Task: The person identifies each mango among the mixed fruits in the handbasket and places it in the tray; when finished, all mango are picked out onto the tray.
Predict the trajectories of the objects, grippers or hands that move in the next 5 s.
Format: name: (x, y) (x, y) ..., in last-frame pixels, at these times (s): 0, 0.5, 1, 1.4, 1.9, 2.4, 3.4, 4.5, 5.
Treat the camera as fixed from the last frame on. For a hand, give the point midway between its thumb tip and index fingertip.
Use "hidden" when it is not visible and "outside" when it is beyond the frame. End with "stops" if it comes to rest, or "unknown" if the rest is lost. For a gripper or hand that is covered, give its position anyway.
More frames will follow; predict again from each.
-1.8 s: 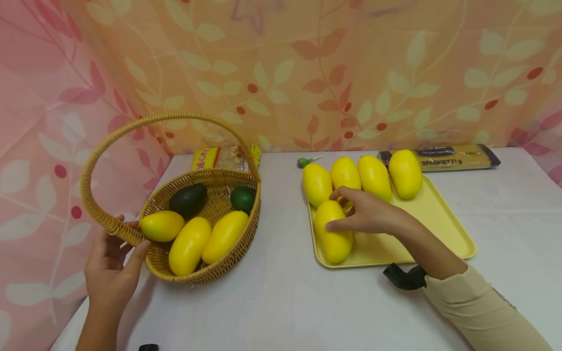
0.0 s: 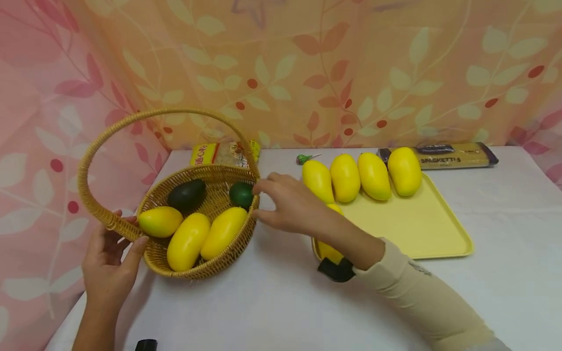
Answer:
yellow mango with green tip: (159, 221) (158, 223) (163, 216) (177, 217) (182, 217) (193, 209) (240, 197) (316, 195) (366, 199)
right hand: (251, 209) (158, 225) (155, 220) (181, 217) (186, 218) (199, 211) (243, 198) (322, 196) (371, 192)

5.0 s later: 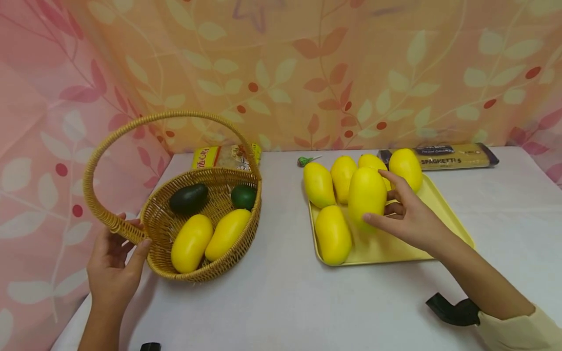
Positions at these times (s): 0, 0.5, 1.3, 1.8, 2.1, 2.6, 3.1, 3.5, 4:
yellow mango with green tip: (367, 199) (365, 224) (368, 228) stops
yellow mango: (191, 244) (191, 244) (191, 244) (191, 244) (191, 244) (191, 244) (185, 244) (179, 239) (174, 233)
right hand: (372, 192) (368, 215) (369, 218) (373, 213) (347, 202) (200, 233) (176, 237) (166, 233) (161, 226)

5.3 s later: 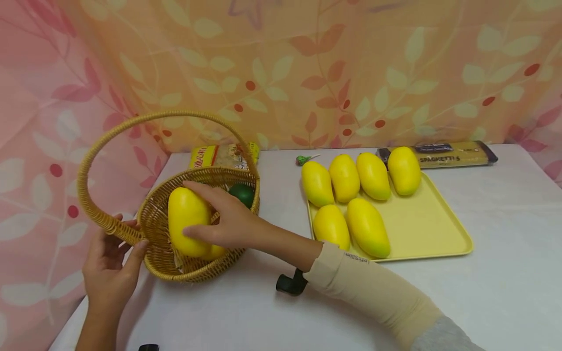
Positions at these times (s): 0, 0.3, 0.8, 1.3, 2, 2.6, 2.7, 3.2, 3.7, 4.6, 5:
yellow mango: (190, 222) (204, 210) (244, 193) (298, 192) (364, 193) (413, 204) (411, 209) (403, 221) (399, 223) (405, 224) (405, 224)
right hand: (180, 207) (197, 193) (244, 176) (300, 178) (370, 179) (414, 189) (413, 193) (404, 205) (401, 209) (347, 197) (254, 214)

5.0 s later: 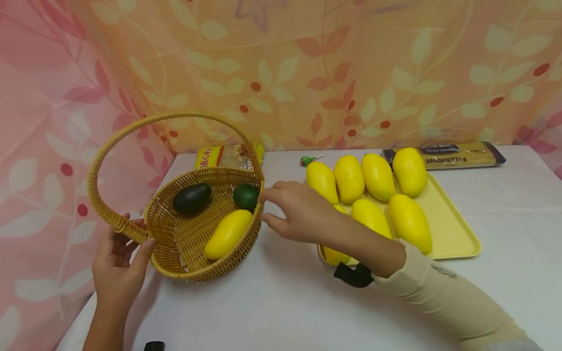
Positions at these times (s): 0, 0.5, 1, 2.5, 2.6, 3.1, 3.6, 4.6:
yellow mango: (228, 234) (218, 244) (214, 238) (220, 227) (224, 226) (253, 223) (297, 218) hidden
right hand: (259, 214) (209, 237) (199, 235) (210, 223) (214, 222) (247, 223) (293, 217) unknown

